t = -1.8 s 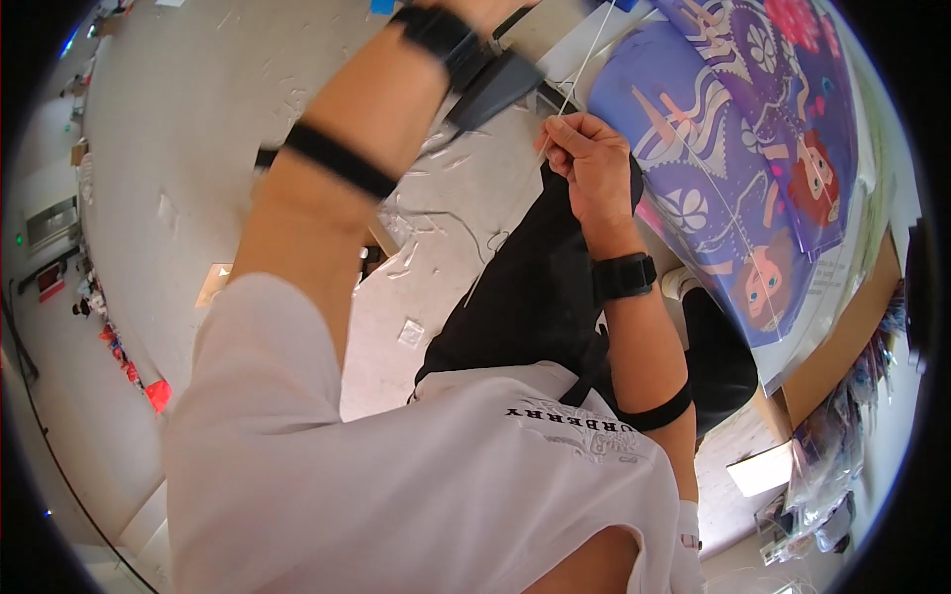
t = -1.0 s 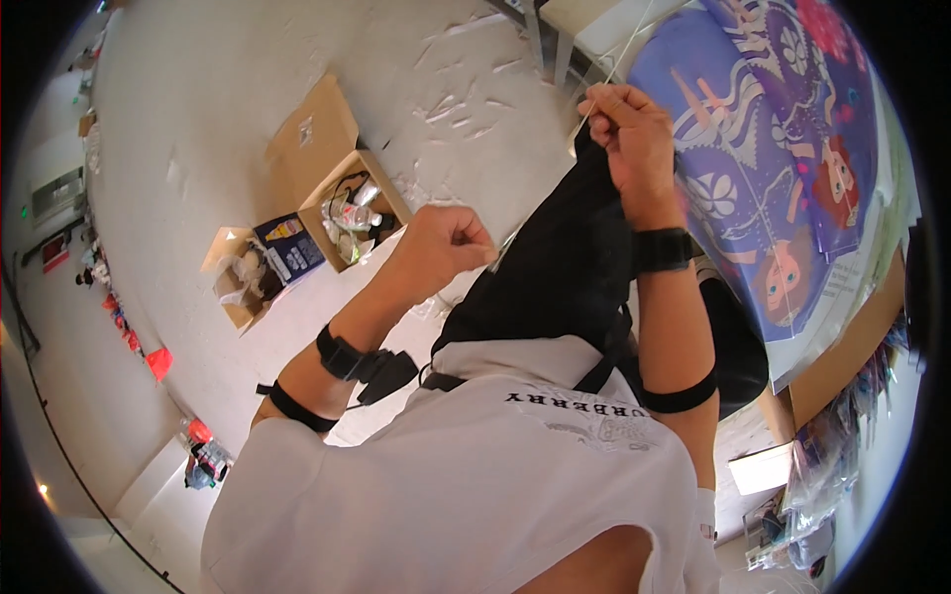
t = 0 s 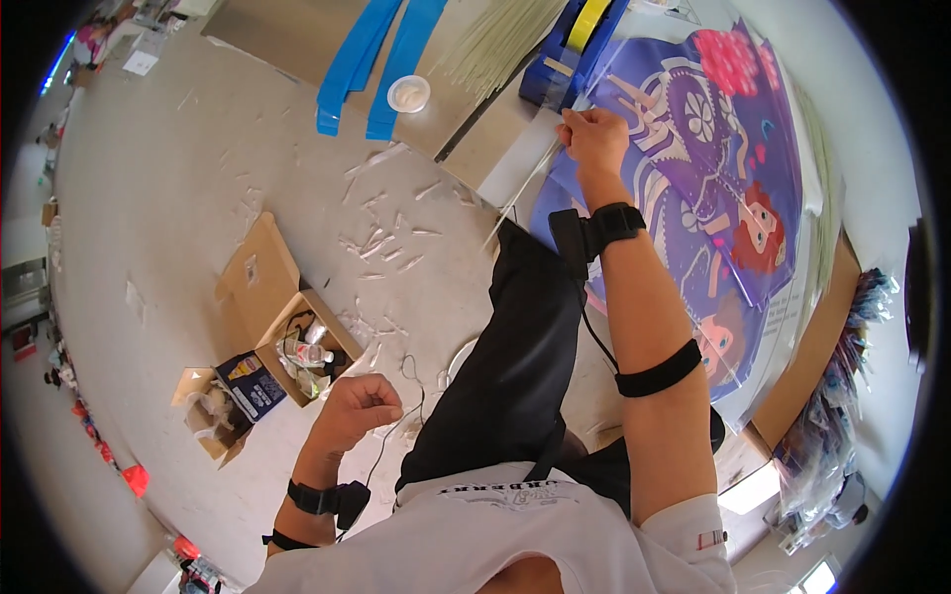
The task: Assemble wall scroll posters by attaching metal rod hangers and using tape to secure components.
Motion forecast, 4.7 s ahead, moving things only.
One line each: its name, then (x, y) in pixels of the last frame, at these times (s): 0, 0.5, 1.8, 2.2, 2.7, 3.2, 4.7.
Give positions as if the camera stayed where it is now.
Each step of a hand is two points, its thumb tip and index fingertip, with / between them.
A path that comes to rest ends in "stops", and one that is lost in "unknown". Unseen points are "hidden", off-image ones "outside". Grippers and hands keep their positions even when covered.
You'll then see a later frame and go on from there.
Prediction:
thin pale rod: (553, 146) (495, 210) (552, 143) (548, 146) (554, 145) (531, 158) (691, 319)
piece of clear tape: hidden hidden hidden hidden (556, 83) (535, 96) (731, 385)
left hand: (400, 413)/(394, 409) (396, 415)/(390, 410) (397, 423)/(391, 418) (378, 415)/(372, 413) (378, 407)/(373, 406) (369, 411)/(365, 406) (563, 201)/(561, 204)
right hand: (566, 113)/(567, 126) (511, 178)/(511, 188) (570, 80)/(571, 86) (557, 105)/(555, 104) (569, 82)/(562, 87) (535, 98)/(540, 104) (729, 388)/(730, 393)

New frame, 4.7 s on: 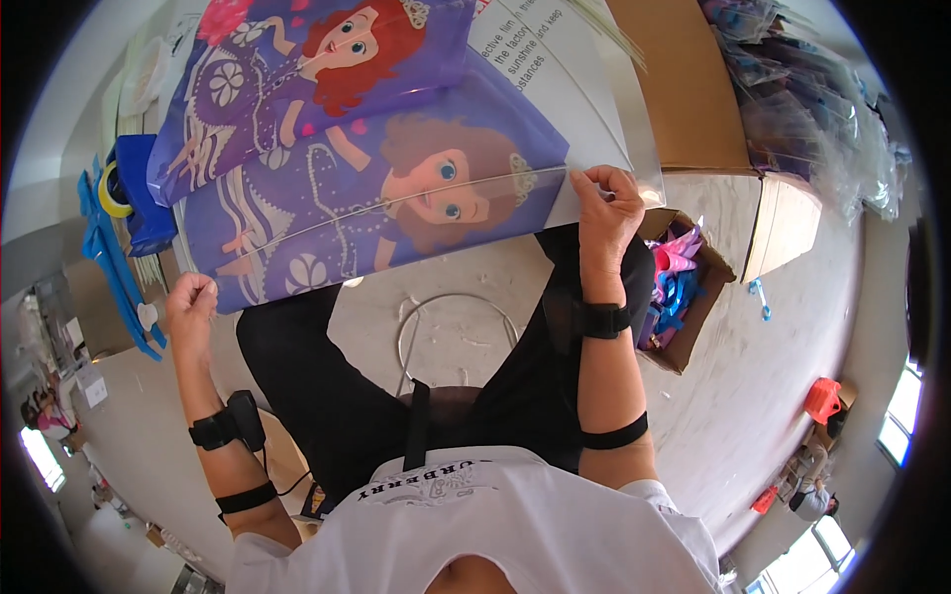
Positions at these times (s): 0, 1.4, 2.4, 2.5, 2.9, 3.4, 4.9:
thin pale rod: (383, 205) (373, 210) (365, 210) (364, 211) (370, 209) (387, 204) (460, 184)
purple princess-print plastic sheet: (349, 215) (349, 215) (349, 215) (349, 215) (349, 215) (349, 215) (431, 187)
left hand: (211, 285)/(212, 288) (241, 268)/(237, 264) (250, 249)/(248, 253) (249, 250)/(248, 255) (253, 247)/(245, 254) (357, 263)/(326, 217) (551, 170)/(570, 155)
right hand: (576, 177)/(585, 180) (582, 167)/(595, 180) (580, 165)/(594, 177) (580, 164)/(595, 176) (586, 166)/(598, 178) (573, 168)/(588, 183) (556, 178)/(567, 179)

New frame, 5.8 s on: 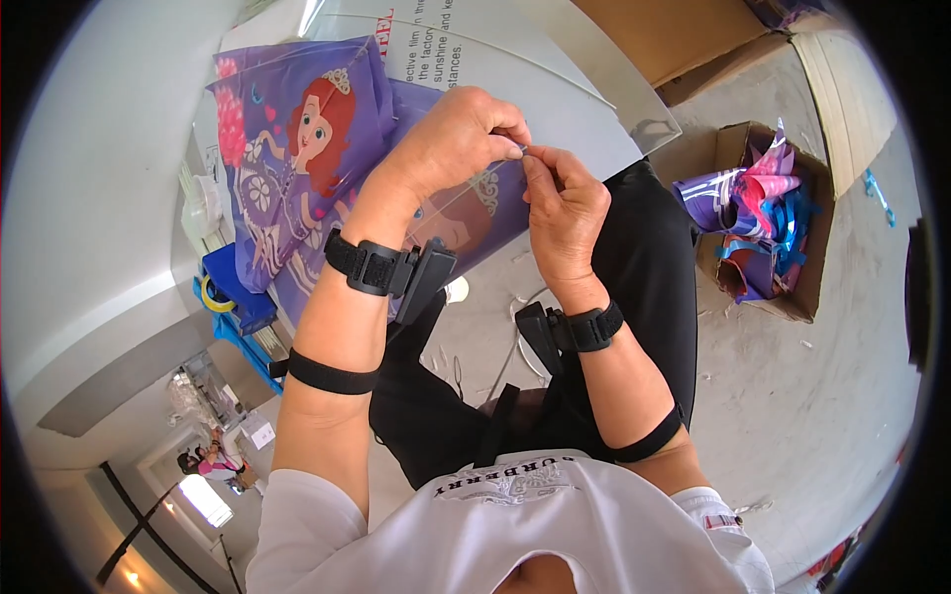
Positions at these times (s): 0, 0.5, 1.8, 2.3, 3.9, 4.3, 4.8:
thin pale rod: (453, 200) (435, 212) hidden (339, 189) (347, 220) (372, 204) (380, 199)
purple princess-print plastic sheet: (423, 220) (416, 219) (403, 248) (343, 199) (335, 180) (338, 187) (346, 183)
piece of clear tape: (526, 150) (508, 139) hidden hidden hidden hidden hidden
left hand: (518, 150)/(520, 141) (508, 154)/(508, 136) (365, 215)/(374, 199) (339, 128)/(332, 104) (373, 176)/(333, 160) (247, 327)/(251, 325) (243, 323)/(242, 328)
right hand: (532, 159)/(531, 155) (514, 144)/(519, 163) (510, 159)/(500, 141) (442, 79)/(461, 83) (459, 63)/(461, 72) (457, 62)/(461, 66) (466, 66)/(467, 59)

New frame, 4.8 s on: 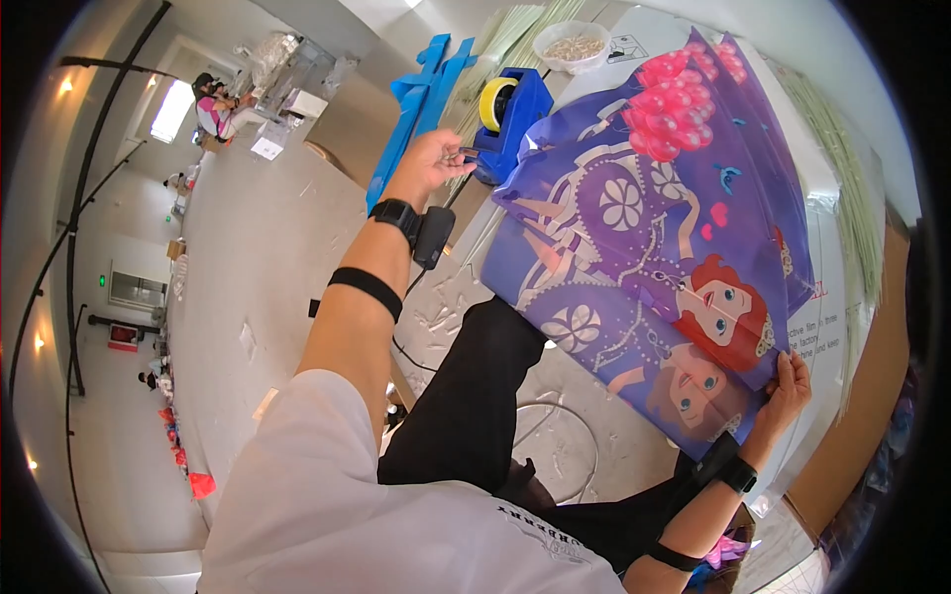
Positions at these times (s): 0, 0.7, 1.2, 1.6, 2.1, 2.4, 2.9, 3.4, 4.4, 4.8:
thin pale rod: (654, 278) (653, 272) (687, 286) (721, 304) (722, 306) (724, 307) (736, 291) (721, 300) (726, 312) (724, 309)
purple princess-print plastic sheet: (661, 238) (663, 237) (689, 265) (725, 284) (727, 289) (726, 288) (736, 279) (730, 284) stops
piece of clear tape: (471, 154) (492, 187) (784, 316) (787, 348) (782, 349) (778, 350) (783, 350) stops
left hand: (462, 140)/(454, 139) (486, 189)/(483, 192) (778, 313)/(779, 310) (786, 345)/(786, 344) (781, 346)/(783, 344) (774, 348)/(784, 344) (781, 348)/(784, 342) (778, 343)/(779, 336) (789, 347)/(795, 344) (783, 344)/(783, 338)

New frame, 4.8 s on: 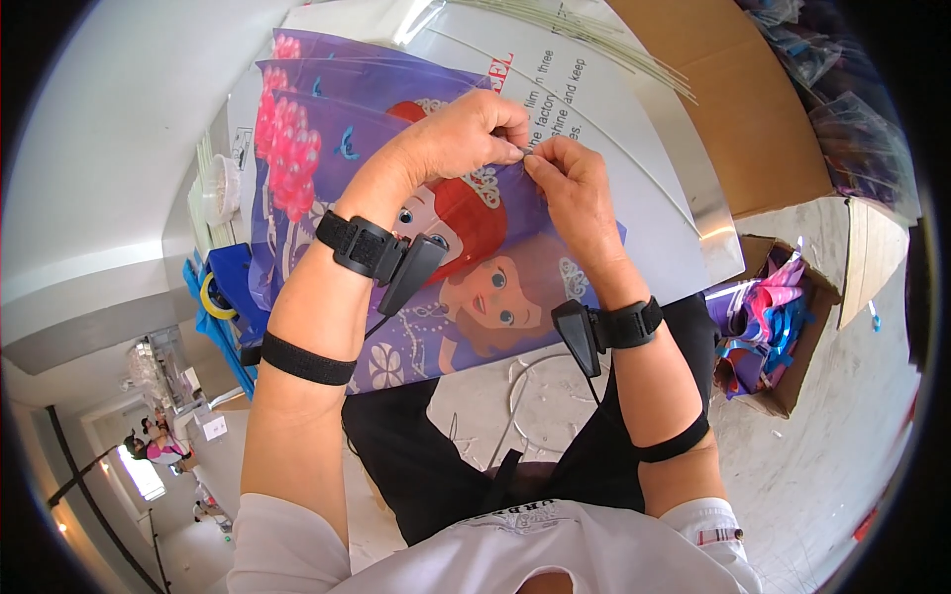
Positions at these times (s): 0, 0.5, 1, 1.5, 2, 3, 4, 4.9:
thin pale rod: (425, 227) (408, 262) (412, 235) (394, 208) (377, 183) (356, 198) stops
purple princess-print plastic sheet: (398, 220) (377, 228) (372, 211) (365, 200) (356, 168) (347, 183) stops
thin pale rod: hidden hidden hidden hidden hidden (570, 32) (517, 208) (434, 305)
left hand: (517, 157)/(514, 152) (442, 159)/(449, 150) (421, 143)/(423, 143) (399, 122)/(395, 120) (385, 108)/(374, 74) (479, 318)/(476, 287) (525, 289)/(526, 299) (375, 319)/(378, 313)
right hand: (527, 160)/(529, 167) (512, 165)/(526, 184) (511, 171)/(516, 188) (509, 176)/(518, 185) (626, 116)/(638, 101) (613, 58)/(617, 53) (557, 323)/(563, 332) (499, 300)/(494, 290)

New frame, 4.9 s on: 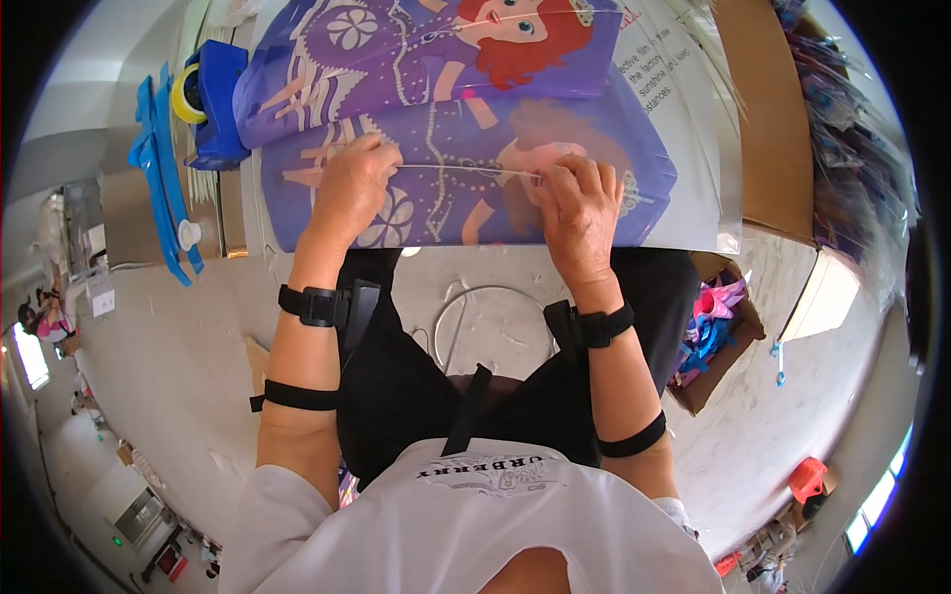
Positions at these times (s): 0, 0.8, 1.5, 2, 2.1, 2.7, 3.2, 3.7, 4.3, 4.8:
thin pale rod: (475, 169) (496, 170) (500, 167) (485, 166) (488, 167) (481, 163) (439, 165) (327, 270) (281, 260) (266, 307)
left hand: (386, 166)/(395, 160) (397, 167)/(399, 162) (416, 169)/(423, 165) (409, 167)/(418, 154) (411, 167)/(419, 154) (406, 163)/(413, 152) (236, 208)/(236, 207) (277, 187)/(273, 187) (272, 215)/(268, 214) (263, 309)/(266, 312)
right hand: (550, 187)/(554, 175) (511, 177)/(510, 160) (524, 174)/(525, 165) (519, 170)/(519, 163) (522, 169)/(522, 164) (519, 170)/(518, 165) (507, 171)/(505, 163) (342, 298)/(333, 295) (273, 272)/(279, 277) (270, 339)/(276, 345)

